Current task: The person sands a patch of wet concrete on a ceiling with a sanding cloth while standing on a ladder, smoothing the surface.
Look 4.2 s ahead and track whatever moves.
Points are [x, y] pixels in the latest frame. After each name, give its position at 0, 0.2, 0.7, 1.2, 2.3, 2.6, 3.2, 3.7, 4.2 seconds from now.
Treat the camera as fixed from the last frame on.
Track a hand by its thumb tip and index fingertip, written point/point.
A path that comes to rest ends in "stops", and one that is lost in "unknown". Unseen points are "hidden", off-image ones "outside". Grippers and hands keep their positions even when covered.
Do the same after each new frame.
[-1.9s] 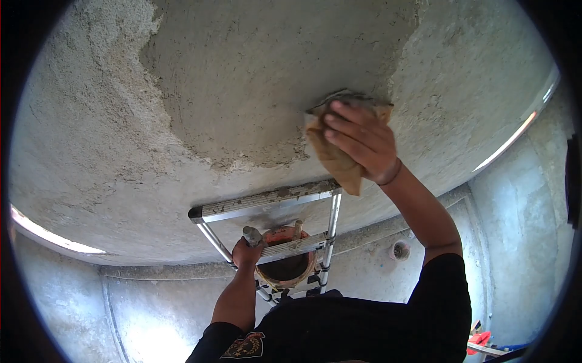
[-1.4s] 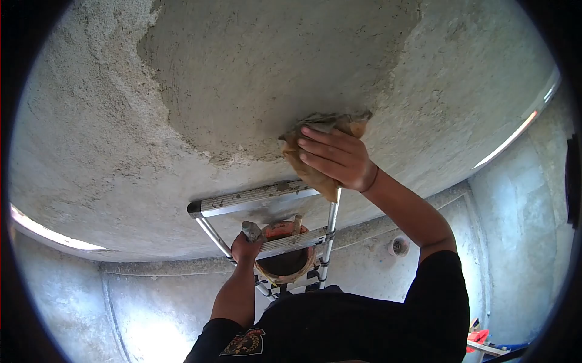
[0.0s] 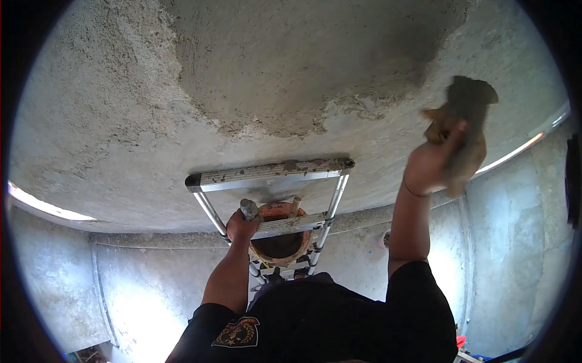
brown cement-stained sanding cloth: [462, 123] [349, 106] [393, 135] [370, 117] [393, 97] [351, 64] [478, 62] [362, 121] [288, 65]
right hand: [449, 113]/[452, 106] [343, 110]/[343, 94] [381, 133]/[388, 127] [363, 115]/[365, 109] [375, 86]/[377, 53] [338, 62]/[343, 30] [458, 40]/[468, 15] [357, 134]/[345, 100] [264, 79]/[255, 53]

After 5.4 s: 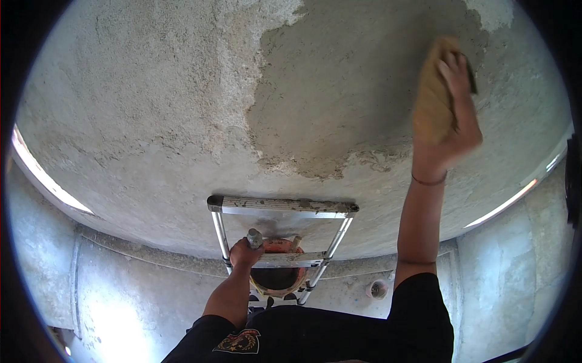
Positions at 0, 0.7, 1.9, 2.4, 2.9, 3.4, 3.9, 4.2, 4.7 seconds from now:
brown cement-stained sanding cloth: [437, 91] [415, 70] [419, 16] outside outside outside [373, 19] [411, 6] [397, 57]
right hand: [410, 83]/[423, 60] [401, 68]/[407, 46] [398, 12]/outside outside outside [347, 0]/outside [370, 19]/outside [411, 12]/outside [398, 58]/[398, 32]

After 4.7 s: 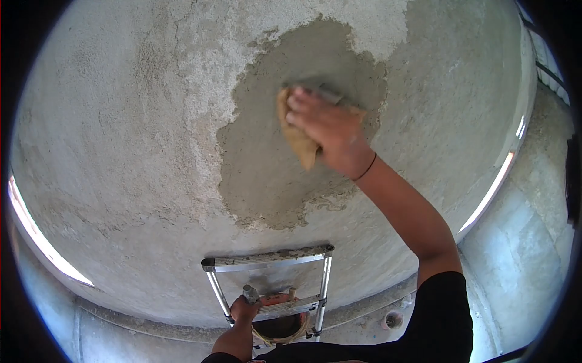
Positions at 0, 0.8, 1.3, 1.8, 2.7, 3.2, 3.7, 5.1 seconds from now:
brown cement-stained sanding cloth: [307, 122] [308, 113] [277, 133] [280, 122] [264, 140] [276, 119] [276, 95] hidden
right hand: [310, 120]/[302, 104] [307, 113]/[301, 99] [277, 133]/[265, 122] [282, 125]/[271, 114] [262, 142]/[249, 135] [265, 127]/[257, 120] [267, 102]/[259, 90] [276, 329]/[274, 324]

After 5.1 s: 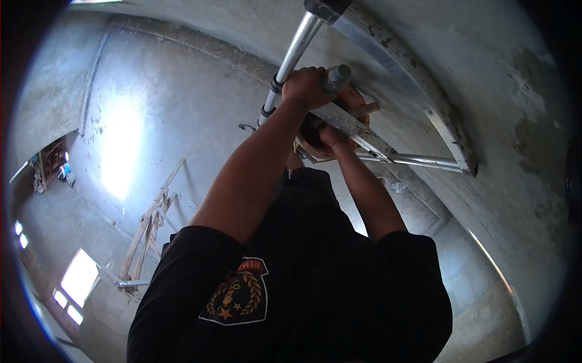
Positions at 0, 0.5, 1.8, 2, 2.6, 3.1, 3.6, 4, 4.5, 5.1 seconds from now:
brown cement-stained sanding cloth: hidden hidden [344, 152] [368, 159] [502, 250] hidden hidden hidden hidden hidden
right hand: [316, 124]/[319, 114] [307, 121]/[311, 108] [345, 156]/[347, 145] [369, 165]/[368, 150] [488, 263]/[506, 246] unknown

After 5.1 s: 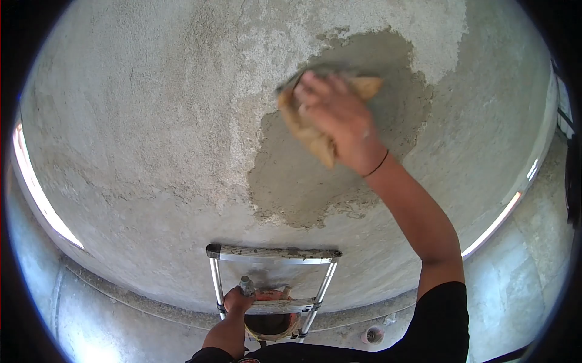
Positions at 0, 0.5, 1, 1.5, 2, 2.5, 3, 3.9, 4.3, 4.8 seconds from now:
brown cement-stained sanding cloth: [314, 111] [324, 102] [365, 70] [376, 56] [373, 69] [346, 96] [350, 99] [348, 145] [309, 184] [353, 190]
right hand: [315, 111]/[312, 105] [320, 98]/[318, 89] [355, 69]/[352, 59] [368, 54]/[366, 46] [367, 64]/[373, 55] [337, 96]/[334, 87] [334, 101]/[337, 94] [340, 142]/[337, 137] [308, 185]/[307, 183] [352, 186]/[351, 184]

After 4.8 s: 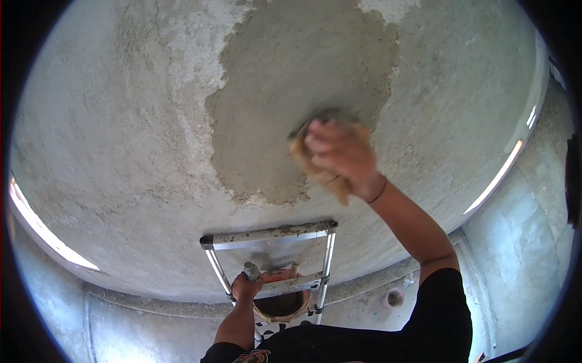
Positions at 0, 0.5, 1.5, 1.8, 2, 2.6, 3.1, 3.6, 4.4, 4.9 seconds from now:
brown cement-stained sanding cloth: [323, 156] [346, 129] [278, 318] [278, 308] hidden hidden hidden [289, 301] [324, 254] [405, 114]
right hand: [321, 152]/[320, 150] [341, 134]/[336, 132] [283, 317]/[280, 314] [279, 307]/[277, 304] [274, 307]/[274, 301] [261, 312]/[261, 307] [269, 307]/[269, 303] [294, 305]/[289, 300] [325, 255]/[323, 251] [397, 107]/[401, 95]

